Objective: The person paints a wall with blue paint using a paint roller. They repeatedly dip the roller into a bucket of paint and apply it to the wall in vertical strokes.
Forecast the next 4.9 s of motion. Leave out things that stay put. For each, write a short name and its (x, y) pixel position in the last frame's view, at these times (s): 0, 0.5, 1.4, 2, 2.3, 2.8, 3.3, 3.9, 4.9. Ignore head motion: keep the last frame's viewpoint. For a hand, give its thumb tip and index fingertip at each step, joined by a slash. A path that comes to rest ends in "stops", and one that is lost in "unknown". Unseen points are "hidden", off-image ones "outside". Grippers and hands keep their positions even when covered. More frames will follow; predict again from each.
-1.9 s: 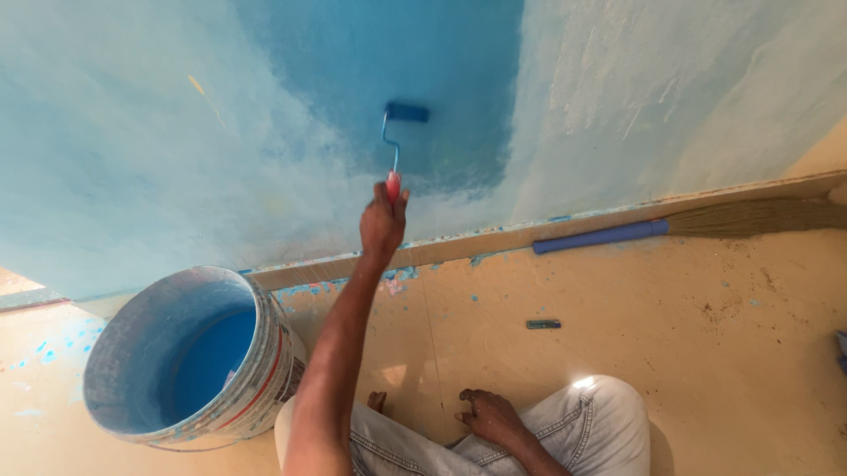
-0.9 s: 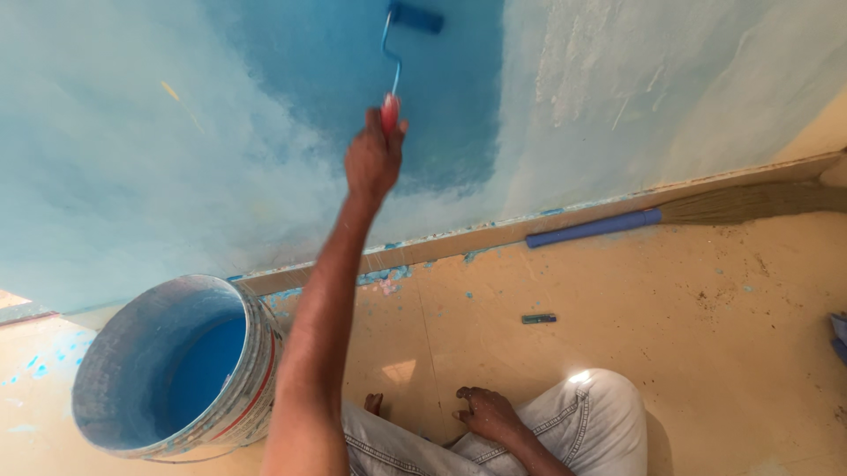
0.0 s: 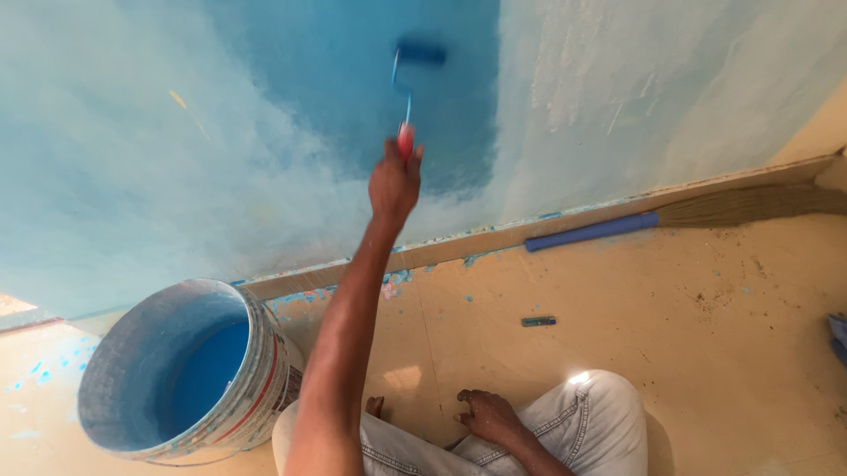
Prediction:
small paint roller with red handle: (409, 94) (409, 63) (399, 112) (375, 81) (371, 96) (362, 150) (430, 83) (394, 95) (363, 154)
left hand: (419, 151)/(399, 148) (454, 107)/(447, 112) (436, 149)/(433, 152) (383, 139)/(362, 133) (362, 150)/(339, 134) (361, 194)/(340, 185) (438, 142)/(415, 142) (441, 125)/(447, 137) (382, 193)/(370, 196)

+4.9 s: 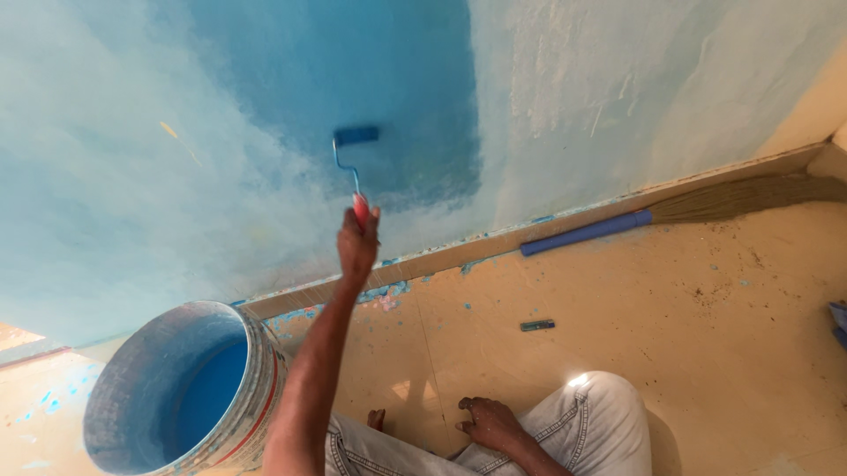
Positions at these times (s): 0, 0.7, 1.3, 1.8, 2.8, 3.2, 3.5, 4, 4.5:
small paint roller with red handle: (355, 171) (309, 127) (377, 168) (416, 72) (428, 183) (384, 83) (439, 163) (350, 133) (343, 53)
left hand: (376, 207)/(365, 211) (311, 175)/(287, 170) (385, 211)/(366, 210) (426, 135)/(401, 140) (456, 212)/(439, 219) (438, 109)/(443, 130) (477, 183)/(479, 199) (392, 164)/(393, 175) (360, 121)/(334, 127)

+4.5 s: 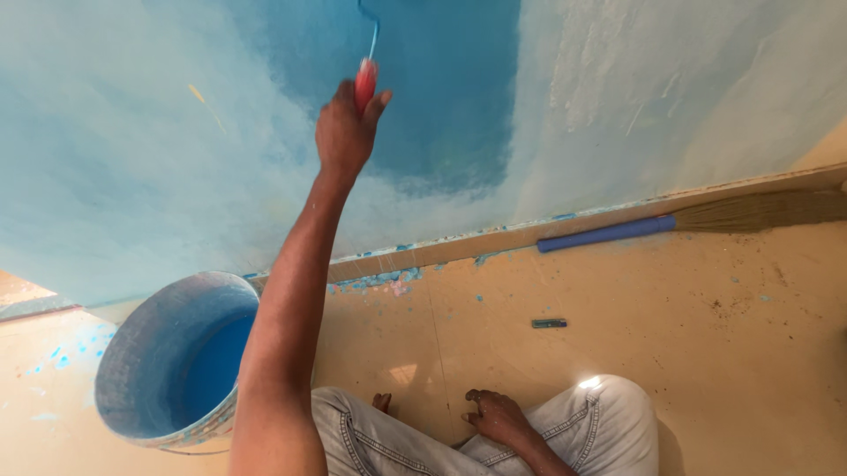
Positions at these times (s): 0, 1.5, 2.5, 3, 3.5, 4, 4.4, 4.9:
small paint roller with red handle: (376, 26) (410, 88) (405, 156) (440, 121) (450, 31) (441, 133) (479, 102) (446, 15)
left hand: (387, 100)/(359, 104) (415, 144)/(390, 136) (421, 194)/(401, 199) (464, 164)/(443, 170) (464, 102)/(441, 115) (466, 173)/(449, 176) (519, 135)/(511, 153) (487, 79)/(473, 91)

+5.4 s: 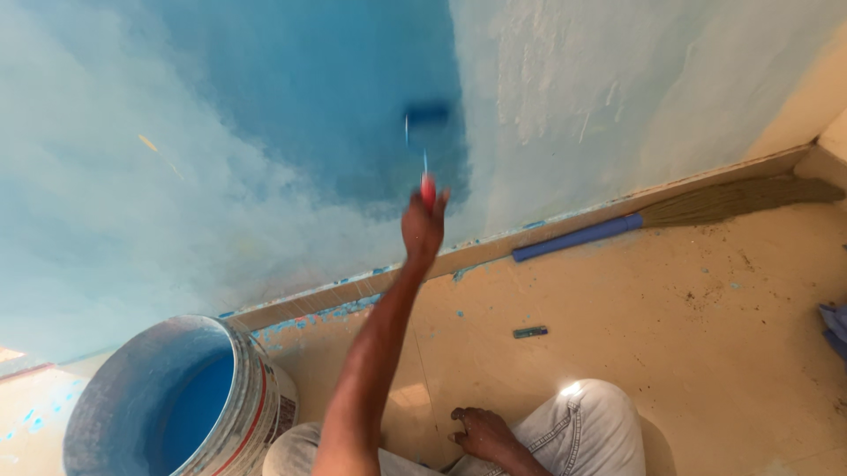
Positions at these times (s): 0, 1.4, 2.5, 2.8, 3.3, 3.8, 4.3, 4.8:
small paint roller with red handle: (425, 152) (444, 206) (328, 114) (390, 188) (335, 171) (352, 44) (372, 194) (389, 170)
left hand: (448, 191)/(426, 193) (471, 228)/(465, 240) (377, 144)/(380, 165) (421, 215)/(417, 225) (356, 212)/(341, 216) (378, 116)/(359, 129) (393, 227)/(377, 233) (413, 207)/(400, 212)

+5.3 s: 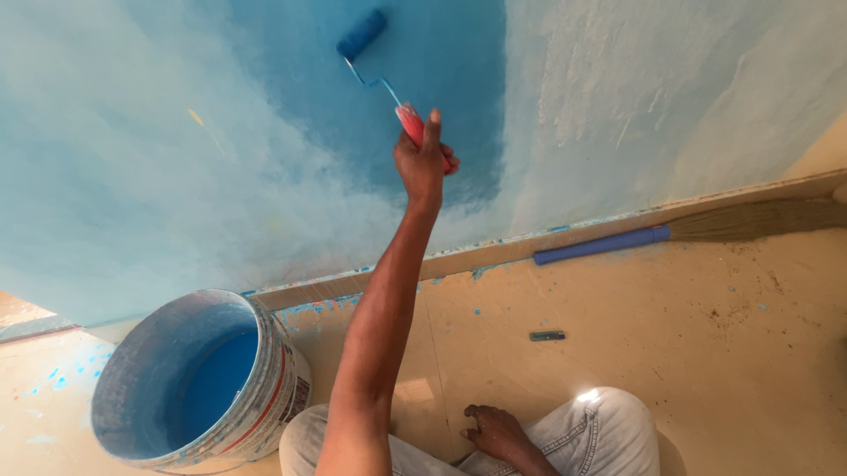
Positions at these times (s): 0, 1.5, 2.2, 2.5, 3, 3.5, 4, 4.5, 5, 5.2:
small paint roller with red handle: (383, 81) (428, 113) (442, 146) (433, 173) (438, 202) (466, 59) (439, 235) (187, 344) (202, 392) (210, 406)
left hand: (432, 119)/(435, 142) (425, 167)/(404, 160) (437, 192)/(418, 190) (435, 212)/(416, 208) (450, 235)/(432, 237) (493, 115)/(471, 123) (455, 274)/(447, 283) (190, 402)/(174, 407) (189, 411)/(166, 418) (202, 415)/(181, 413)

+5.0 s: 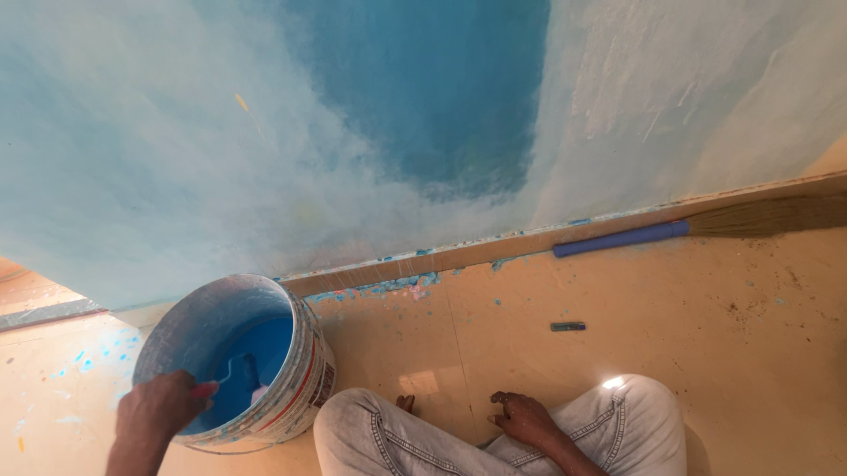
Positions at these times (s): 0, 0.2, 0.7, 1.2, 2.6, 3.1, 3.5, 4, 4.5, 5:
small paint roller with red handle: (228, 376) (234, 390) (237, 392) (174, 385) (129, 382) (183, 386) (177, 397) (181, 409) (146, 405) (433, 295)
left hand: (216, 394)/(193, 400) (226, 398)/(206, 397) (232, 399)/(219, 393) (171, 422)/(154, 420) (117, 436)/(79, 432) (182, 429)/(174, 432) (187, 429)/(177, 426) (189, 431)/(176, 423) (194, 418)/(177, 406) (447, 346)/(442, 330)
right hand: (493, 420)/(495, 400) (492, 422)/(493, 402) (492, 421)/(494, 401) (490, 421)/(492, 401) (491, 420)/(493, 400) (490, 419)/(492, 399) (490, 419)/(491, 399) (490, 422)/(492, 401) (490, 419)/(491, 399) (459, 333)/(449, 323)

